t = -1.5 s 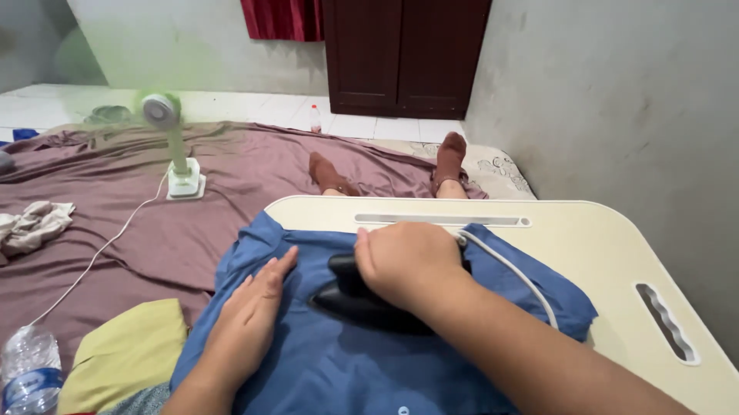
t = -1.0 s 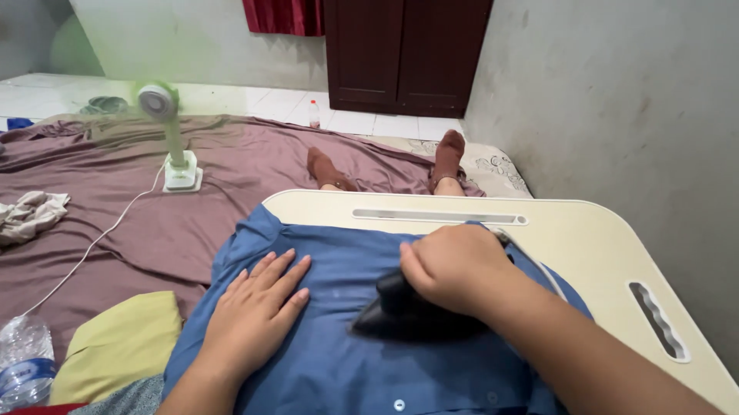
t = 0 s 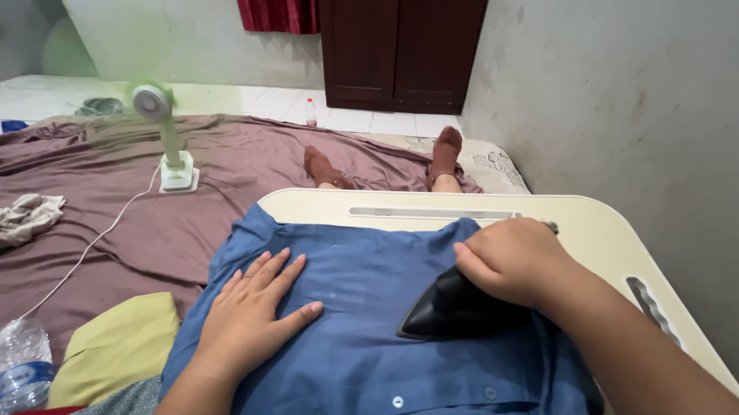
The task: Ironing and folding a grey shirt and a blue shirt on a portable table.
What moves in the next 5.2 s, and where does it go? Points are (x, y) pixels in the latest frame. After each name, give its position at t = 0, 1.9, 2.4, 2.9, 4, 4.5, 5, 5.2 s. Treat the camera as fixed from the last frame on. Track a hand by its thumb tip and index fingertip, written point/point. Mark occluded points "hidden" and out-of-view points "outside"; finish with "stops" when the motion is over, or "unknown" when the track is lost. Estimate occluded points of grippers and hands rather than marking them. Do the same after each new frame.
black clothes iron: (468, 307) hidden hidden (688, 232) stops
blue button-up shirt: (369, 320) (369, 320) (369, 320) (369, 320) (384, 111) (412, 280) (406, 291) (417, 299)
left hand: (317, 309)/(301, 253) (311, 302)/(299, 251) (303, 301)/(295, 246) (301, 265)/(299, 220) (231, 36)/(234, 47) (178, 371)/(220, 355) (99, 375)/(101, 337) (280, 333)/(276, 290)

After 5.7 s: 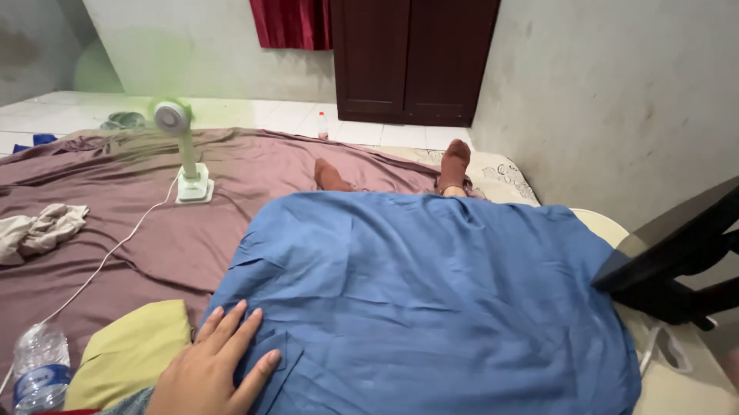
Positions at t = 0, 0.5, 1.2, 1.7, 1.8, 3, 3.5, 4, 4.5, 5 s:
black clothes iron: (676, 263) (676, 263) (457, 336) (379, 354) (378, 342) (448, 375) (491, 370) (537, 365) (566, 358) (587, 365)
left hand: (273, 360)/(262, 307) (226, 358)/(223, 312) (233, 347)/(225, 317) (246, 337)/(244, 302) (244, 339)/(241, 305) (247, 337)/(240, 303) (246, 338)/(240, 306) (245, 338)/(237, 305) stops
right hand: (694, 367)/(677, 342) (716, 294)/(736, 280) (490, 315)/(464, 272) (361, 350)/(374, 309) (362, 339)/(379, 303) (454, 381)/(447, 340) (510, 365)/(493, 326) (567, 351)/(549, 313) (579, 338)/(572, 305) (604, 342)/(598, 310)

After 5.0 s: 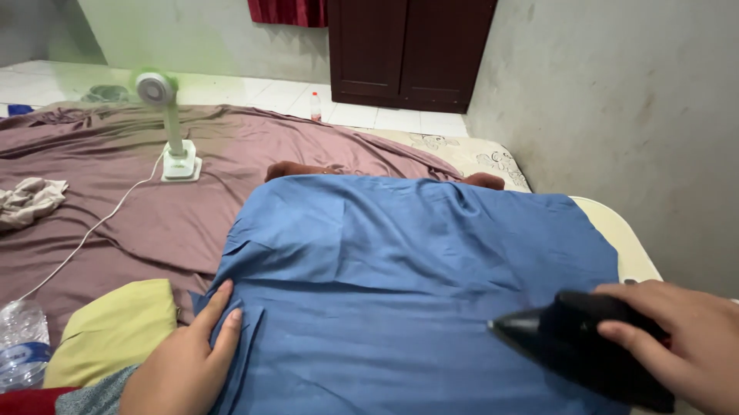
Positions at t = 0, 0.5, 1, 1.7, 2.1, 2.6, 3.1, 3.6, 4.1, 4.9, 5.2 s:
black clothes iron: (583, 348) (608, 327) (379, 388) (370, 393) (381, 380) (485, 369) (392, 320) (308, 349) (323, 384) (389, 368) (441, 371)
right hand: (599, 327)/(593, 295) (631, 278)/(649, 275) (400, 402)/(378, 356) outside/(368, 357) (391, 381)/(390, 332) (497, 362)/(483, 319) (415, 334)/(404, 285) (304, 347)/(298, 308) (332, 392)/(315, 352) (405, 366)/(388, 323) (459, 392)/(432, 351)

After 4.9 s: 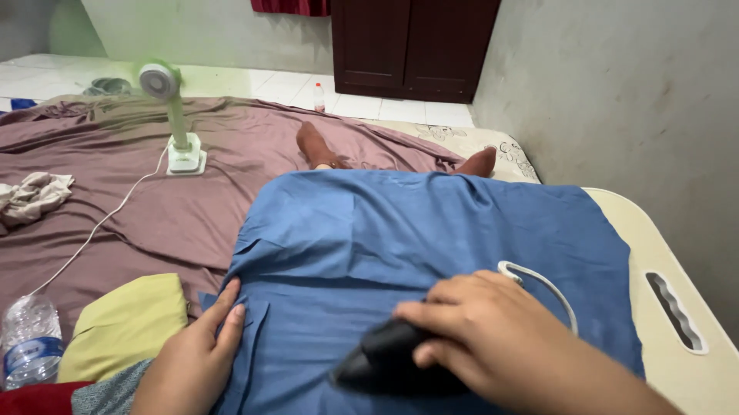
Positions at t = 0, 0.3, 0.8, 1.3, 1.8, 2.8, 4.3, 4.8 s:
black clothes iron: (404, 360) (456, 363) (515, 351) (587, 360) (617, 342) (353, 330) (392, 361) (420, 374)
right hand: (420, 358)/(402, 315) (475, 384)/(446, 343) (531, 349)/(506, 308) (604, 356)/(586, 309) (643, 333)/(627, 299) (353, 320)/(351, 276) (407, 358)/(397, 312) (434, 379)/(418, 329)

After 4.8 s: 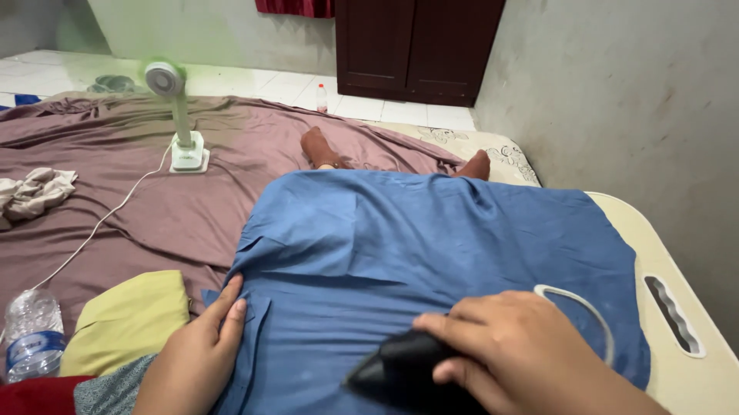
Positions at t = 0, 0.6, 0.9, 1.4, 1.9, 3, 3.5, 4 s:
black clothes iron: (425, 373) (458, 380) (475, 348) (503, 375) (553, 374) (449, 286) (349, 338) (374, 381)
right hand: (439, 378)/(424, 328) (478, 408)/(452, 368) (488, 344)/(474, 300) (532, 393)/(501, 342) (595, 373)/(561, 326) (486, 300)/(470, 245) (347, 338)/(335, 299) (392, 407)/(361, 365)

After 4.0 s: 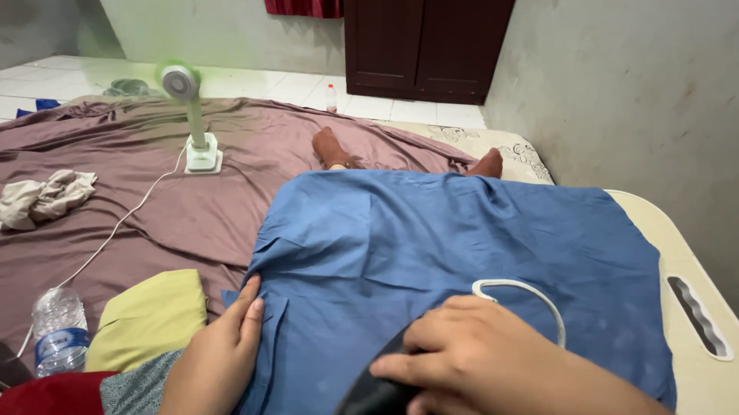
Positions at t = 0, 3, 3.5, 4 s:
black clothes iron: (393, 378) outside stops
left hand: (259, 305)/(257, 281) (226, 329)/(199, 290) unknown

